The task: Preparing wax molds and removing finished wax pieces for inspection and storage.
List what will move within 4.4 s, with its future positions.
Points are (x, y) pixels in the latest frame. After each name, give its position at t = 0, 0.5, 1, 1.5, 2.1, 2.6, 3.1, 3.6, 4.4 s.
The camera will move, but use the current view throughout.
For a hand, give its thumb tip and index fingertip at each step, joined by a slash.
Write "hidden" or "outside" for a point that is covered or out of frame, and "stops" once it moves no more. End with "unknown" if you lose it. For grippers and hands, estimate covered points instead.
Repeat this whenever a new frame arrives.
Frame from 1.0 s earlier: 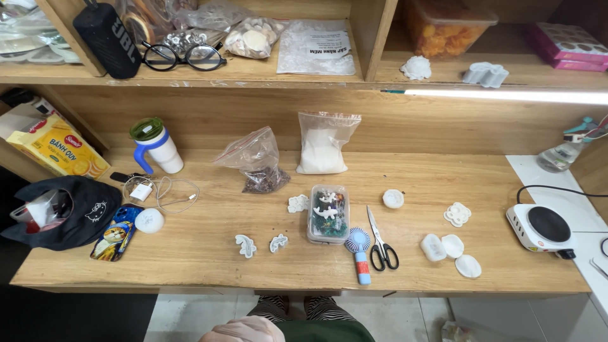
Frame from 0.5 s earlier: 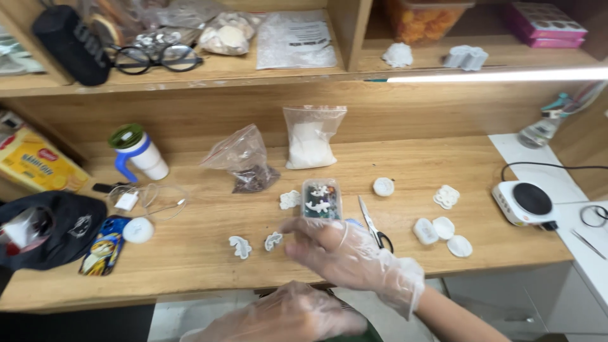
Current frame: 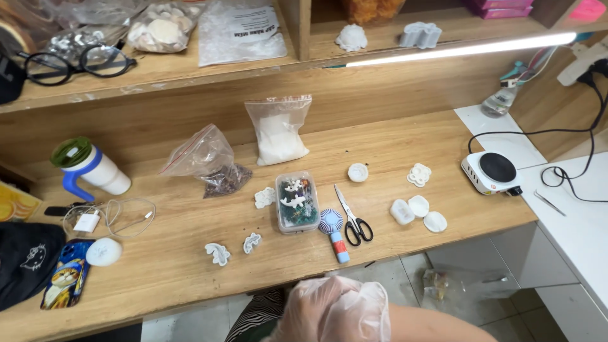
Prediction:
white seahorse-shaped silicone mold: (420, 35) (420, 35) (420, 35) (413, 47) (270, 237) (269, 240) (273, 237) (280, 231) (283, 235)
left hand: outside/(357, 323) (342, 312)/(339, 296) (266, 279)/(261, 259) unknown
right hand: (287, 261)/(275, 245) (297, 265)/(287, 241) (352, 176)/(348, 154) (402, 61)/(429, 55) (288, 248)/(276, 208) (290, 217)/(284, 210) (294, 216)/(287, 210) (301, 211)/(294, 205) (300, 221)/(298, 212)

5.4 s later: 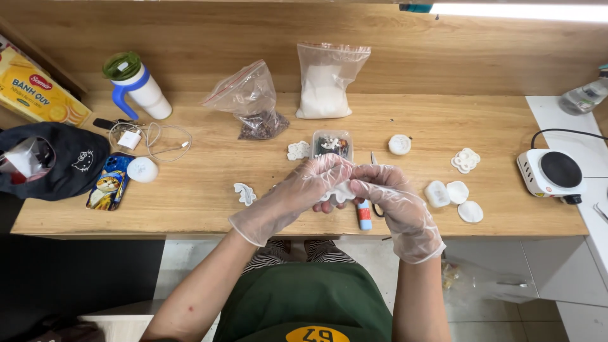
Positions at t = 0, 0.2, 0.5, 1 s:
right hand: (354, 188)/(349, 181) (355, 190)/(347, 183) (352, 194)/(341, 173) (349, 187)/(336, 178)

